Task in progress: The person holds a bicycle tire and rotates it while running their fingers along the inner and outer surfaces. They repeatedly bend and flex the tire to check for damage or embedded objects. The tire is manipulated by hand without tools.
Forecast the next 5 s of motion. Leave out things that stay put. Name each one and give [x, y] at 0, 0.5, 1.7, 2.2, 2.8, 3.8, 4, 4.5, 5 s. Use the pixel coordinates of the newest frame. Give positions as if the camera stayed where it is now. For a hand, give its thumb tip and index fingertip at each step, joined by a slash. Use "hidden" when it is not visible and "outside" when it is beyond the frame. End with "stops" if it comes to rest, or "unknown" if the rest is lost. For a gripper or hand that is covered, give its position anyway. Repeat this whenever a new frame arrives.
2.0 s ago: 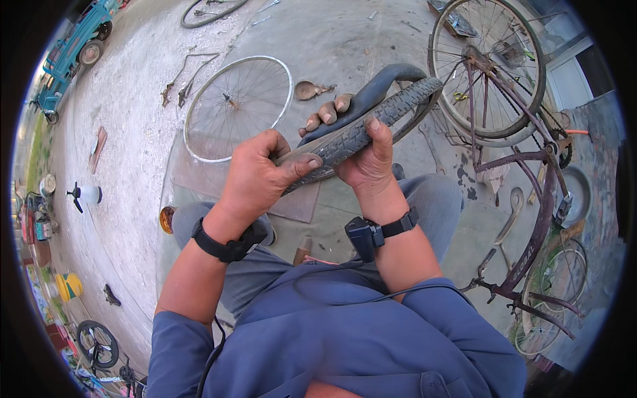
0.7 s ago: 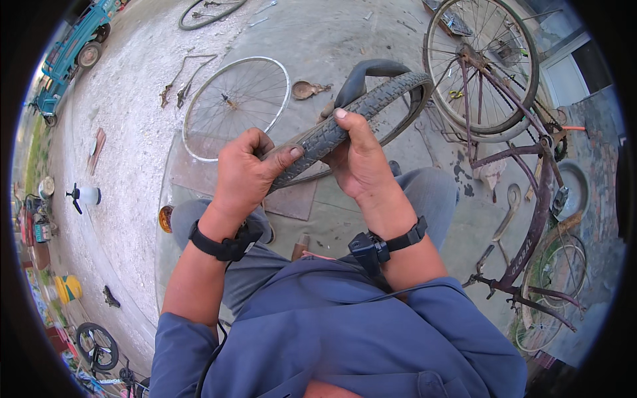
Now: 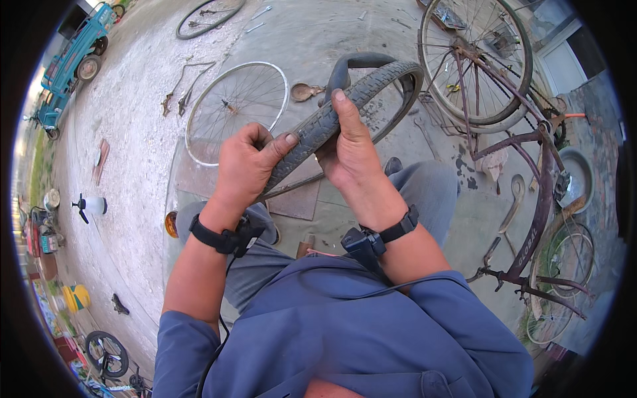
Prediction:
black treaded bicycle tire: [333, 117] [316, 109] [399, 113] [394, 109] [383, 108] [337, 101] [341, 99] [340, 93] [347, 84]
smooth black inner tube: [341, 70] [325, 51] [378, 85] [369, 85] [350, 86] [296, 91] [300, 99] [335, 128] [353, 123]
left hand: [293, 137]/[270, 153] [294, 118]/[281, 141] [384, 186]/[365, 182] [373, 198]/[355, 184] [377, 201]/[356, 188] [318, 109]/[327, 98] [278, 86]/[296, 80] [304, 75]/[321, 70] [279, 48]/[293, 42]
right hand: [341, 90]/[323, 97] [330, 67]/[318, 79] [386, 127]/[380, 137] [381, 128]/[376, 145] [370, 124]/[368, 134] [342, 148]/[357, 140] [345, 153]/[361, 142] [349, 155]/[360, 144] [375, 148]/[384, 134]

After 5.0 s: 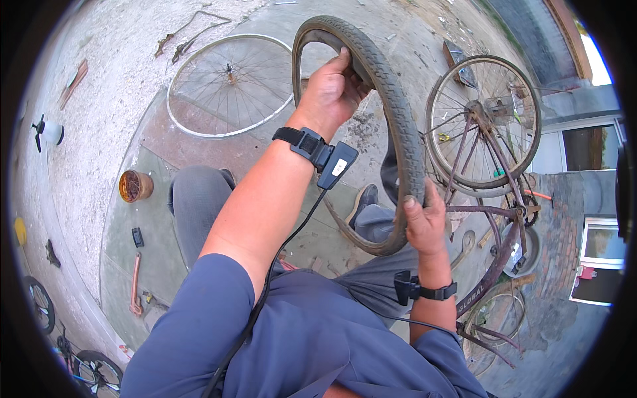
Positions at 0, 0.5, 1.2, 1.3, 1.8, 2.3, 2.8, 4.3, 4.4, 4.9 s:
black treaded bicycle tire: [401, 124] [401, 74] [400, 74] [395, 86] [385, 137] [413, 162] [429, 172] [388, 203] [385, 204] [392, 194]
smooth black inner tube: [390, 164] [413, 119] [406, 91] [390, 102] [458, 106] [446, 117] [434, 127] [419, 132] [419, 132] [417, 126]
left hand: [345, 49]/[363, 50] [357, 49]/[373, 52] [296, 83]/[292, 85] [305, 107]/[309, 121] [364, 162]/[358, 166] [395, 214]/[389, 201] [407, 230]/[399, 212] [375, 237]/[376, 208] [372, 235]/[373, 205] [373, 237]/[377, 209]
right hand: [405, 198]/[408, 183] [425, 144]/[443, 123] [480, 114]/[485, 92] [475, 104]/[481, 83] [436, 119]/[439, 117] [416, 173]/[409, 165] [422, 190]/[415, 180] [403, 167]/[403, 163] [401, 166]/[401, 162] [405, 167]/[398, 164]

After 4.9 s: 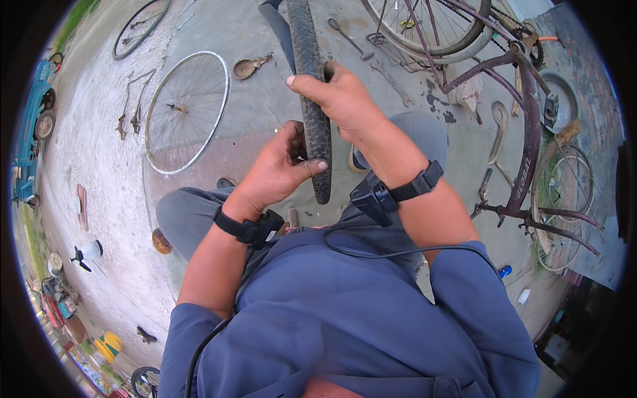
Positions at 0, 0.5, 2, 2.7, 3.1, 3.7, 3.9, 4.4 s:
black treaded bicycle tire: [313, 111] [324, 103] [308, 90] [294, 106] [291, 100] [291, 104] [288, 109] [294, 96]
smooth black inner tube: [282, 35] [282, 42] [289, 46] [281, 52] [278, 52] [279, 54] [279, 45] [289, 48]
left hand: [325, 165]/[317, 135] [335, 181]/[325, 163] [303, 123]/[293, 129] [290, 134]/[276, 145] [283, 139]/[265, 152] [285, 148]/[259, 162] [280, 150]/[260, 163] [284, 146]/[270, 155]
right hand: [291, 79]/[303, 80] [297, 65]/[301, 72] [297, 72]/[300, 69] [280, 91]/[285, 92] [281, 79]/[284, 83] [281, 70]/[284, 71] [276, 72]/[279, 71] [297, 59]/[290, 63]

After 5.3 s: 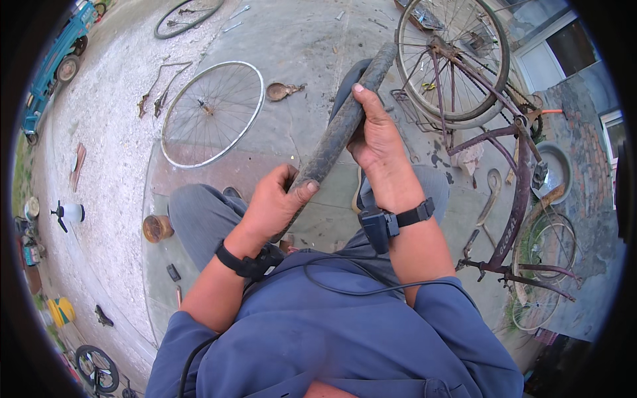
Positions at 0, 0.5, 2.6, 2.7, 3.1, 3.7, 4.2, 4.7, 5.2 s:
black treaded bicycle tire: [336, 137] [340, 117] [338, 135] [337, 136] [343, 134] [313, 86] [281, 54] [259, 69] [261, 73]
smooth black inner tube: [347, 83] [343, 83] [328, 117] [328, 118] [333, 116] [339, 97] [343, 84] [320, 93] [317, 96]
left hand: [317, 179]/[300, 184] [324, 130]/[313, 151] [299, 175]/[271, 173] [299, 176]/[272, 173] [291, 163]/[267, 162] [269, 87]/[257, 91] [291, 80]/[301, 78] [267, 80]/[272, 69] [266, 82]/[268, 69]
right hand: [354, 87]/[347, 90] [362, 68]/[354, 77] [374, 83]/[362, 82] [373, 84]/[363, 83] [392, 140]/[390, 118] [348, 98]/[344, 77] [298, 67]/[312, 54] [277, 77]/[287, 61] [283, 74]/[317, 75]

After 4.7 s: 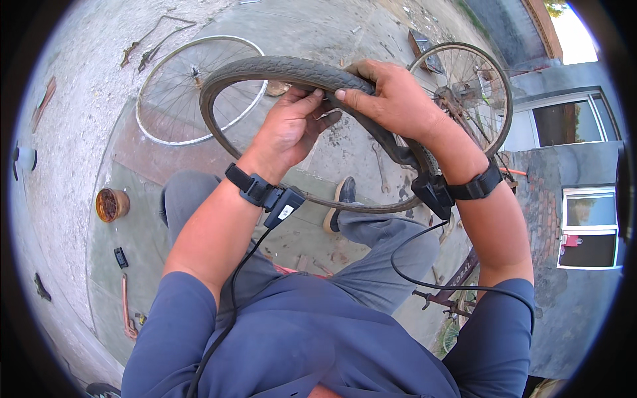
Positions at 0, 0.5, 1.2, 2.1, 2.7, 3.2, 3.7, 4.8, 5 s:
black treaded bicycle tire: [317, 74] [318, 80] [328, 83] [326, 85] [324, 82] [325, 80] [324, 75] [416, 145] [395, 150]
smooth black inner tube: [373, 129] [371, 132] [369, 136] [373, 139] [376, 139] [379, 146] [387, 146] [397, 157] [380, 147]
left hand: [319, 90]/[329, 80] [317, 91]/[326, 79] [322, 95]/[333, 84] [330, 101]/[340, 89] [313, 96]/[318, 93] [311, 86]/[320, 83] [306, 81]/[321, 77] [394, 188]/[385, 178] [383, 181]/[369, 172]
right hand: [341, 96]/[349, 79] [356, 99]/[371, 106] [363, 84]/[355, 111] [365, 84]/[355, 110] [364, 82]/[358, 116] [364, 85]/[356, 116] [371, 79]/[360, 111] [416, 73]/[397, 94] [409, 87]/[385, 109]

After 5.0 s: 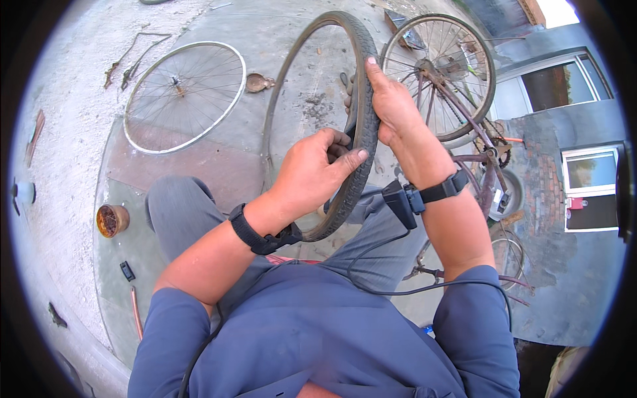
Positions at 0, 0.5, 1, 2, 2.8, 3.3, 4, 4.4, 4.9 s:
black treaded bicycle tire: [367, 119] [338, 121] [309, 128] [304, 124] [311, 124] [327, 121] [307, 57] [334, 30] [326, 34]
left hand: [359, 152]/[345, 146] [344, 146]/[334, 158] [310, 151]/[298, 161] [298, 121]/[291, 134] [304, 133]/[282, 132] [320, 177]/[304, 168] [293, 109]/[274, 93] [256, 69]/[248, 55] [232, 50]/[222, 31]
right hand: [372, 56]/[354, 82] [338, 74]/[324, 94] [311, 89]/[303, 101] [311, 105]/[302, 112] [322, 105]/[311, 105] [353, 87]/[323, 96] [326, 64]/[310, 61] [386, 68]/[406, 49] [388, 76]/[399, 63]

